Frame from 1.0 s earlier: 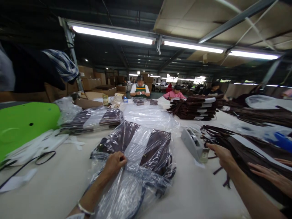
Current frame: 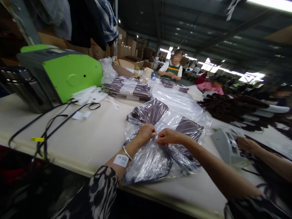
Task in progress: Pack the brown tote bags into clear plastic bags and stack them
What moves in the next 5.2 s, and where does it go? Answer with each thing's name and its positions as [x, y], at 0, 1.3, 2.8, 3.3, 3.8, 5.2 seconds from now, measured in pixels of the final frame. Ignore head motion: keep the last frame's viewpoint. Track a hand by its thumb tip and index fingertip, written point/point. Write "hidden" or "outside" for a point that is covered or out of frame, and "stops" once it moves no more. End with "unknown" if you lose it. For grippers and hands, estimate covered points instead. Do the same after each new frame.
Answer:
left hand: [155, 133]/[155, 134] [155, 134]/[155, 135] [156, 133]/[154, 134] [156, 133]/[154, 133] [155, 133]/[154, 134] [131, 136]/[132, 137]
right hand: [156, 143]/[161, 145] [159, 137]/[162, 132] [245, 146]/[245, 145] unknown

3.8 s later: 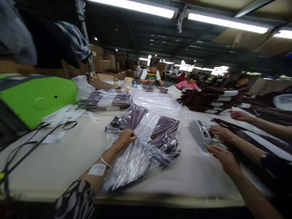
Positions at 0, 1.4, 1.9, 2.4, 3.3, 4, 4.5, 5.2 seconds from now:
brown tote bag bundle in clear plastic bag: [142, 137] [138, 139] [140, 140] [142, 139] [139, 140] [145, 133] [141, 139] [133, 151]
left hand: [134, 138]/[134, 139] [109, 147]/[110, 148] [106, 146]/[108, 144] [102, 141]/[100, 140] [121, 119]/[114, 123] [133, 116]/[131, 117] unknown
right hand: [201, 145]/[202, 146] [133, 143]/[134, 135] [134, 141]/[134, 124] [137, 132]/[138, 121] [177, 138]/[181, 137] [169, 140]/[168, 144] [157, 133]/[155, 132] [185, 190]/[181, 181]

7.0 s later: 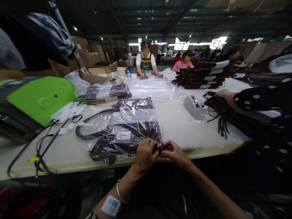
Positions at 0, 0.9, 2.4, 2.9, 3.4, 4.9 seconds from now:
brown tote bag bundle in clear plastic bag: [127, 128] [125, 127] hidden hidden hidden [122, 131]
right hand: [161, 151]/[165, 147] [160, 145]/[163, 142] [193, 111]/[192, 111] [200, 103]/[202, 104] [202, 115]/[205, 117] [160, 149]/[168, 150]

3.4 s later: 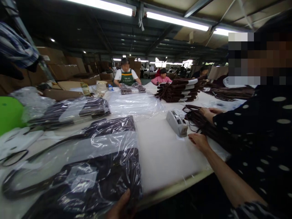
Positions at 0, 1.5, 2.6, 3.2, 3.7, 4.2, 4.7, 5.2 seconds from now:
brown tote bag bundle in clear plastic bag: hidden [86, 174] [73, 190] [75, 200] [73, 203] [97, 158] [90, 168] [92, 164]
right hand: [186, 133]/[189, 135] [140, 200]/[151, 196] outside [135, 156]/[135, 154] [132, 211]/[138, 213] [112, 192]/[116, 195] outside [110, 218]/outside

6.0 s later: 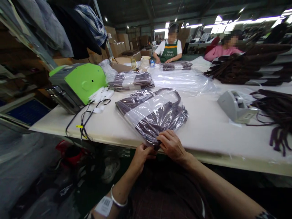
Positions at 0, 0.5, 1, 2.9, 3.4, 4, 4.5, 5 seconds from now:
brown tote bag bundle in clear plastic bag: [151, 113] [151, 112] [153, 111] hidden hidden [152, 112] [147, 115] [145, 116]
left hand: [155, 144]/[155, 144] [159, 141]/[159, 144] [158, 139]/[159, 144] unknown
right hand: [160, 141]/[157, 141] [164, 144]/[158, 142] [167, 140]/[163, 139] [271, 100]/[269, 106] unknown

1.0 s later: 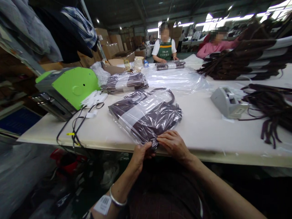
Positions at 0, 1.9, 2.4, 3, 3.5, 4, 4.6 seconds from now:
brown tote bag bundle in clear plastic bag: [146, 113] hidden hidden [145, 114] [140, 118] [138, 119] [142, 120]
right hand: [161, 143]/[157, 141] [259, 96]/[258, 102] unknown

